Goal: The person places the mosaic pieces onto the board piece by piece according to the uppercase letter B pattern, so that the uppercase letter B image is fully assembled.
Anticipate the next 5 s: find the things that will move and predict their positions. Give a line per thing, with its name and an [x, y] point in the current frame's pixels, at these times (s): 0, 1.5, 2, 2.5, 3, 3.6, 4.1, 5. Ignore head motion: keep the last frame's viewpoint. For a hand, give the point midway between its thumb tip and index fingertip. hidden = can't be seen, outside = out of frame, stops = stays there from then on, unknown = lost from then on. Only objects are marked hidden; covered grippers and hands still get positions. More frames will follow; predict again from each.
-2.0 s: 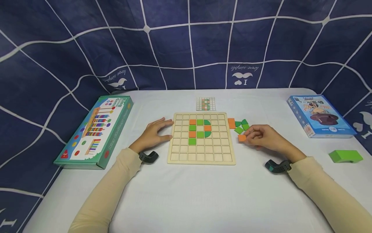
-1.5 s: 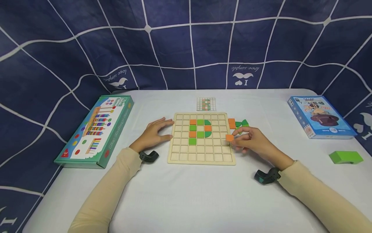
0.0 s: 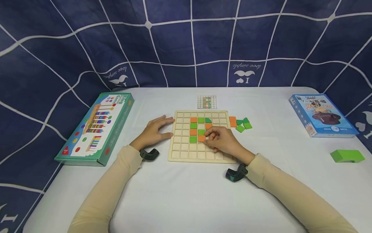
dark green quarter-circle tile: [246, 120] [246, 120] [246, 120] [246, 120] [246, 120] [247, 121] [247, 121] [238, 117]
right hand: [203, 141] [213, 129] [232, 113] [247, 110] [247, 117] [246, 121] [248, 119] [238, 117]

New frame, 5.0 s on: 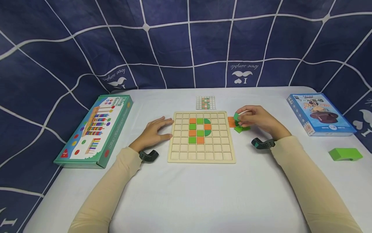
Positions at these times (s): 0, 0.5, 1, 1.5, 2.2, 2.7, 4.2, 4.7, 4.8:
dark green quarter-circle tile: [237, 117] [223, 123] [211, 131] [209, 139] stops
right hand: [236, 117] [223, 124] [212, 131] [208, 137] [207, 141] [207, 140] [240, 115] stops

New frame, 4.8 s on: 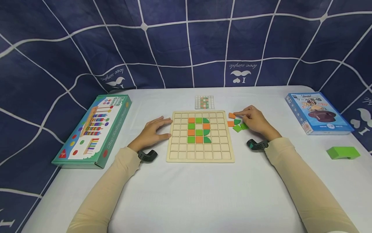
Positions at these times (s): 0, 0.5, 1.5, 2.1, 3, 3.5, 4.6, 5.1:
orange square tile: [232, 116] [236, 113] [237, 111] [229, 111] [207, 121] [198, 129] [191, 146] [191, 146]
right hand: [239, 115] [242, 113] [239, 112] [231, 111] [209, 123] [199, 132] [193, 147] [192, 149]

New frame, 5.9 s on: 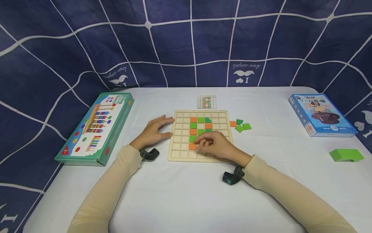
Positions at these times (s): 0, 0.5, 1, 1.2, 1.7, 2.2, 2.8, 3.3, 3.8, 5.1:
light green square tile: [246, 126] [246, 126] [246, 126] [246, 126] [246, 126] [246, 126] [247, 127] [247, 124] [238, 124] [201, 139]
right hand: [194, 148] [203, 139] [230, 128] [240, 124] [251, 121] [251, 125] [251, 128] [251, 125] [241, 125] [203, 142]

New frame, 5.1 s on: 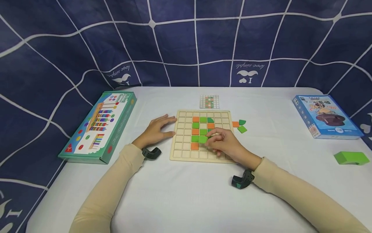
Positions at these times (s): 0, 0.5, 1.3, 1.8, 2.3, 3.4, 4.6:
light green square tile: [203, 139] [197, 149] [195, 154] stops
right hand: [205, 142] [199, 152] [196, 157] [199, 149] [218, 130] [244, 117] [238, 124]

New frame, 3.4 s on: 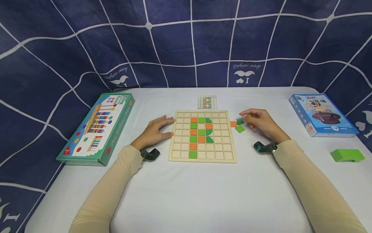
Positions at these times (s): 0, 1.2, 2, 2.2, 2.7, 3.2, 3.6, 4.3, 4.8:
orange square tile: [234, 124] [234, 123] [228, 121] [223, 125] [210, 135] [203, 148] [202, 153] stops
right hand: [242, 117] [236, 124] [229, 123] [224, 126] [212, 137] [204, 151] [203, 156] [203, 158] [209, 143]

